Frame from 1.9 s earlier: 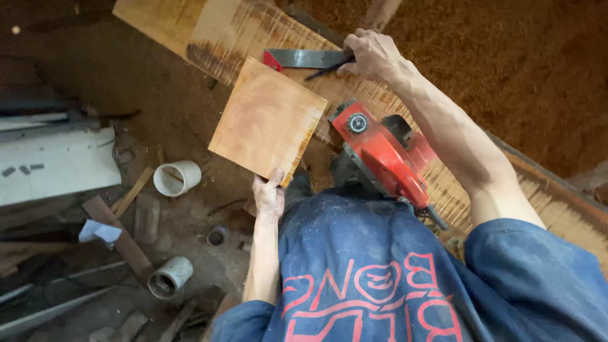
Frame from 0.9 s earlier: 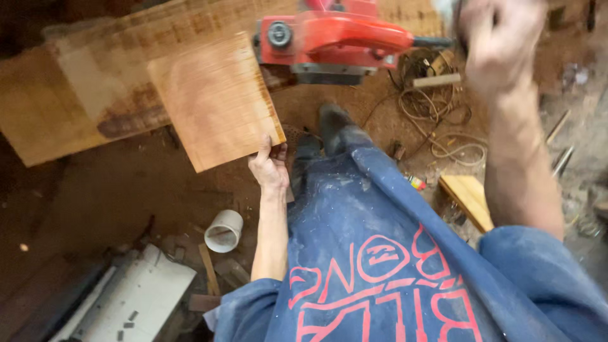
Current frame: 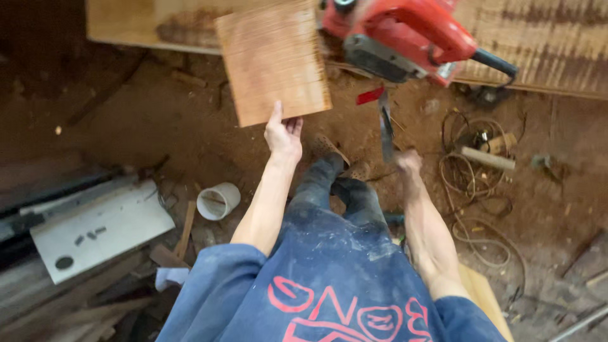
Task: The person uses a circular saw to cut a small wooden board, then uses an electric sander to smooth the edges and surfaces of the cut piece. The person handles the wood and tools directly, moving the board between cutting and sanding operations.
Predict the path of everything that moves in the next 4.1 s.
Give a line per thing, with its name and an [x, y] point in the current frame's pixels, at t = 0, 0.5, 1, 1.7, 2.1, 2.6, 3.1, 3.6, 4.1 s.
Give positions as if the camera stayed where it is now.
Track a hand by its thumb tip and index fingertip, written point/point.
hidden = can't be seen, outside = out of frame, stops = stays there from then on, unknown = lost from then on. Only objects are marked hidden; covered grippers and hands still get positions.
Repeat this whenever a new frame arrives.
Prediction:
square reddish wooden board: [273, 63] [279, 63] [233, 58] [162, 26] [170, 24] [125, 6] outside outside [131, 21]
red electric planer: [399, 36] [399, 36] [399, 36] [399, 36] [400, 30] [354, 56] [215, 2] outside [214, 12]
metal try square with red handle: [384, 116] [381, 97] stops
left hand: [277, 104]/[283, 104] [266, 105]/[268, 105] [235, 110]/[243, 104] [174, 66]/[181, 61] [186, 65]/[189, 61] [144, 45]/[153, 48] [144, 38]/[159, 50] [144, 34]/[155, 53] [126, 39]/[151, 60]
right hand: [395, 145]/[402, 148] [385, 191]/[380, 191] [270, 124]/[275, 111] [214, 43]/[225, 40] [427, 49]/[454, 25] [343, 59]/[370, 36] outside outside [197, 5]/outside

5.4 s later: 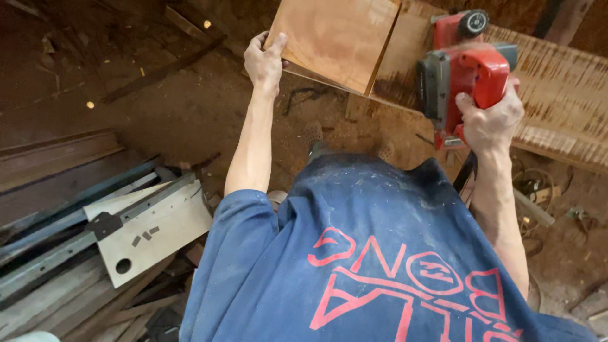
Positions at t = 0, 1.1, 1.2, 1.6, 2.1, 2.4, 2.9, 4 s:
square reddish wooden board: [332, 36] [309, 42] [345, 63] [408, 214] [324, 247] [356, 288] stops
red electric planer: [466, 79] [456, 68] [456, 68] [456, 68] [456, 68] [456, 68] [456, 68] hidden
left hand: [282, 34]/[273, 33] [270, 50]/[293, 27] [326, 56]/[346, 43] [408, 195]/[424, 193] [396, 282]/[397, 271] [402, 294]/[406, 282] [418, 272]/[419, 260] [582, 312]/[573, 302]
right hand: [463, 99]/[482, 81] [394, 128]/[422, 101] [395, 159]/[419, 138] [418, 304]/[420, 287] [356, 304]/[354, 295] [368, 316]/[362, 311] [400, 285]/[392, 288] [506, 296]/[504, 295]

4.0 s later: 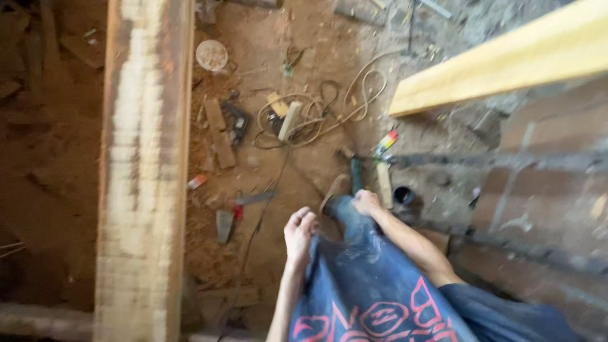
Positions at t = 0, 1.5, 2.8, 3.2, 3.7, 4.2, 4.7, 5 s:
left hand: [314, 214]/[313, 208] outside outside outside outside outside outside outside
right hand: [353, 199]/[355, 193] outside outside outside outside outside outside outside

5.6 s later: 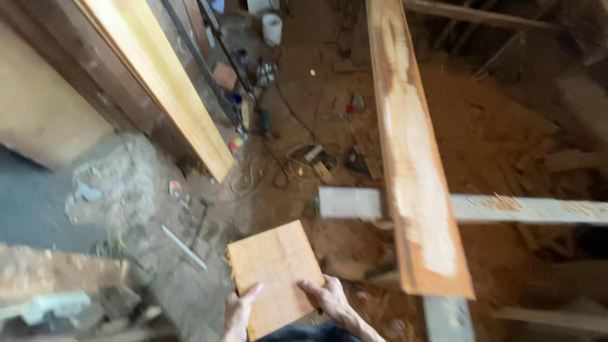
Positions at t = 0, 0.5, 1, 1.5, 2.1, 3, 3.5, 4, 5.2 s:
square pale wooden board with pencil line: [277, 277] [260, 151] [274, 63] [281, 11] outside outside outside outside outside
left hand: [259, 284]/[258, 281] [226, 146]/[236, 142] [252, 59]/[252, 53] [279, 11]/[279, 1] outside outside outside outside outside
right hand: [303, 282]/[305, 286] [275, 166]/[273, 171] [281, 78]/[282, 86] [282, 31]/[277, 33] outside outside outside outside outside

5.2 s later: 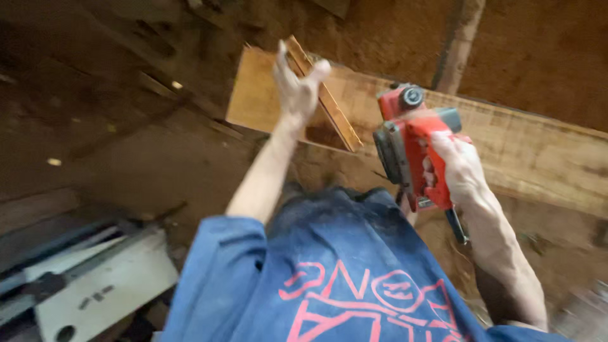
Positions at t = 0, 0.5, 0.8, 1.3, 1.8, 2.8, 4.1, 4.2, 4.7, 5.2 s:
square pale wooden board with pencil line: [323, 95] [332, 86] [330, 80] [333, 76] [331, 120] [327, 85] [340, 122] [334, 99] [332, 89] [340, 70]
red electric planer: [418, 147] [426, 183] [392, 182] [378, 141] [336, 73] [405, 170] [341, 37] [384, 50] [448, 136] [451, 151]
left hand: [326, 63]/[279, 38] [294, 29]/[315, 41] [291, 32]/[317, 38] [307, 33]/[325, 48] [325, 48]/[329, 47] [300, 39]/[311, 44] [309, 46]/[319, 50] [301, 43]/[316, 50] [343, 81]/[309, 65] [362, 77]/[360, 85]
right hand: [434, 136]/[419, 142] [479, 209]/[446, 204] [422, 205]/[406, 210] [401, 139]/[391, 161] [332, 34]/[333, 61] [433, 185]/[427, 210] [327, 21]/[329, 11] [384, 53]/[375, 24] [444, 136]/[450, 124] [453, 149]/[457, 147]

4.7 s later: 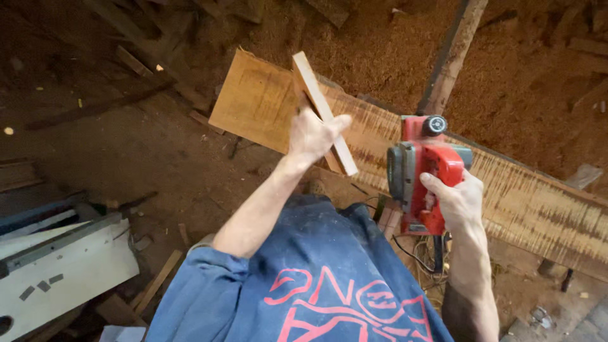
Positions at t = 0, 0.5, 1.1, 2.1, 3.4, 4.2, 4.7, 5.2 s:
square pale wooden board with pencil line: [323, 114] [333, 97] [341, 109] [341, 99] [339, 104] [238, 102] [233, 123] [242, 95]
red electric planer: [427, 174] [431, 189] [431, 206] [389, 169] [453, 131] [391, 153] [382, 146] [373, 140]
left hand: [335, 109]/[303, 86] [353, 108]/[351, 116] [323, 70]/[330, 43] [311, 51]/[328, 66] [314, 65]/[311, 43] [174, 117]/[180, 105] [197, 159]/[200, 152] [200, 118]/[204, 114]
right hand: [424, 177]/[431, 165] [430, 189]/[435, 187] [444, 255]/[447, 235] [408, 201]/[410, 189] [460, 147]/[463, 112] [395, 167]/[391, 145] [390, 160]/[386, 143] [386, 154]/[397, 130]

